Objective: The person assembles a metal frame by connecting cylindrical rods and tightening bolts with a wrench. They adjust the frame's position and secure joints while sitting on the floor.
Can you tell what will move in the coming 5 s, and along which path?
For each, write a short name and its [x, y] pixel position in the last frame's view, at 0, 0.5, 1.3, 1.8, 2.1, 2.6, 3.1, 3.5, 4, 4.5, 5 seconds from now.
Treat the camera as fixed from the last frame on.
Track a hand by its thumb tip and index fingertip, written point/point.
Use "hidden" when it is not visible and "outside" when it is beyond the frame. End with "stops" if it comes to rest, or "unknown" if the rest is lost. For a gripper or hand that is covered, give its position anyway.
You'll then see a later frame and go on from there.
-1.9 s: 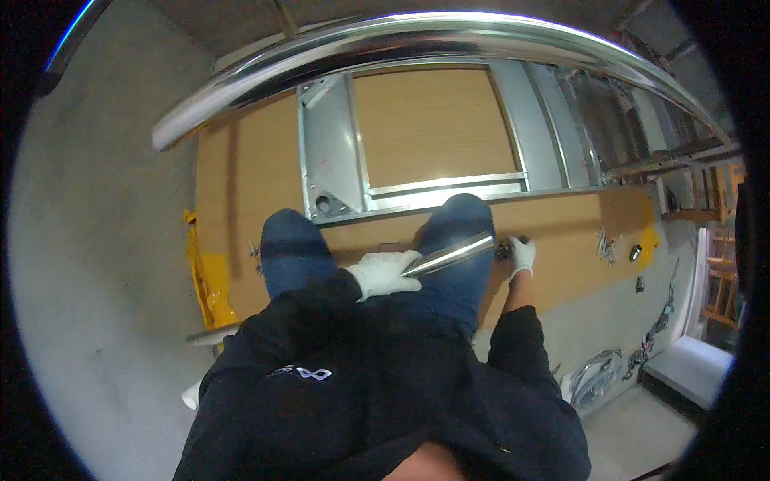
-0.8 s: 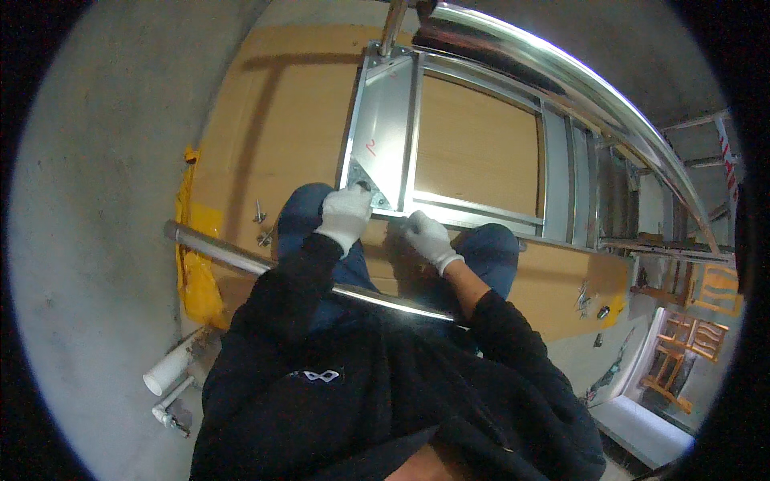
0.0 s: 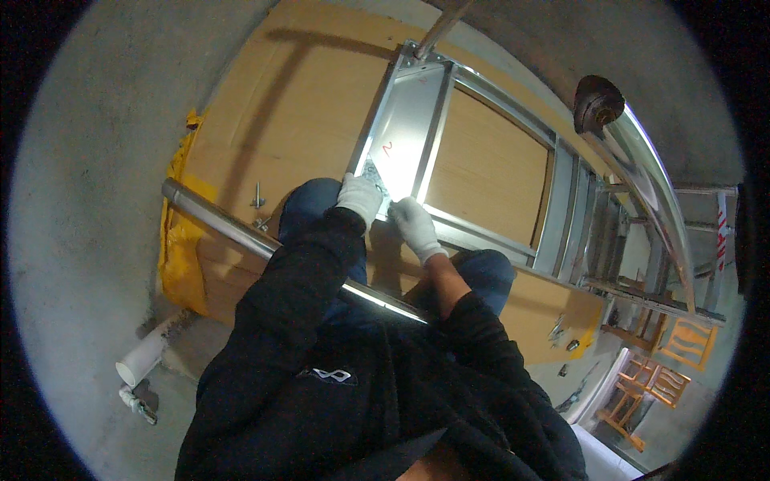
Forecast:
small metal wrench: [391, 209] [390, 210] [386, 210] [389, 213] [391, 213] [391, 202] [392, 203] [378, 197] [382, 214] [397, 220] [378, 192]
left hand: [366, 201]/[367, 200] [366, 201]/[366, 200] [367, 188]/[357, 178] [369, 188]/[359, 178] stops
right hand: [394, 210]/[399, 208] [392, 213]/[397, 213] [390, 213]/[394, 214] [400, 221]/[398, 214] [403, 223]/[402, 216] [390, 206]/[401, 205] [398, 191]/[407, 202] [373, 204]/[376, 200] [381, 231]/[381, 223] [403, 235]/[408, 230] [384, 196]/[390, 193]

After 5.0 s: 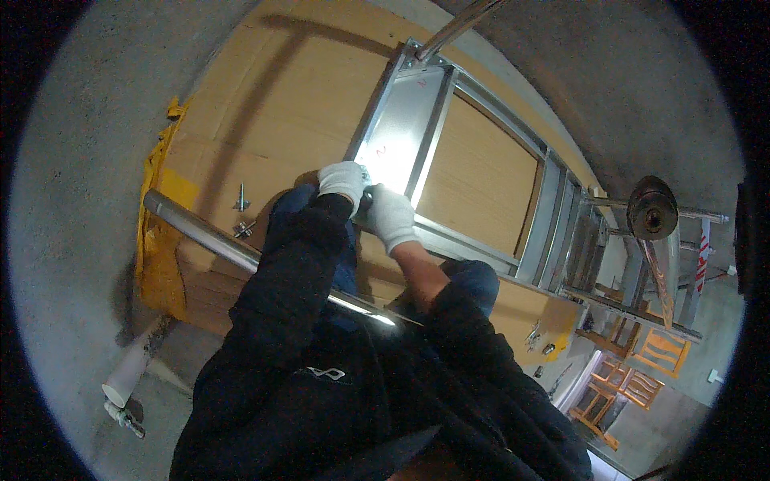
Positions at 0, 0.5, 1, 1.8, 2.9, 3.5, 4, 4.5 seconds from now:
small metal wrench: [368, 198] [378, 221] [390, 221] [384, 225] [382, 205] [367, 181] stops
right hand: [374, 203]/[380, 200] [378, 240]/[374, 227] [402, 227]/[405, 222] [384, 245]/[382, 234] [389, 208]/[389, 205] [373, 183]/[374, 180] [372, 183]/[375, 186] [370, 181]/[378, 189]

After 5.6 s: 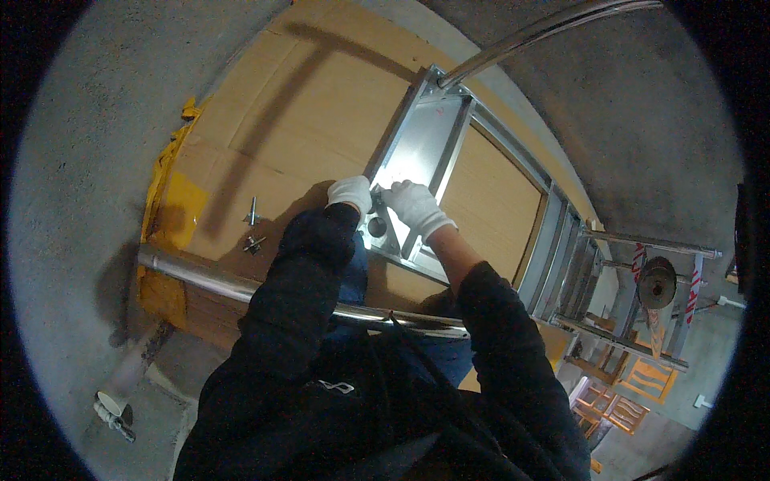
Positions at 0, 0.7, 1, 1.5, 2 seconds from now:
right hand: [388, 203]/[389, 196] [375, 204]/[367, 188] [377, 206]/[372, 195] [370, 214]/[372, 203] [393, 208]/[390, 204]

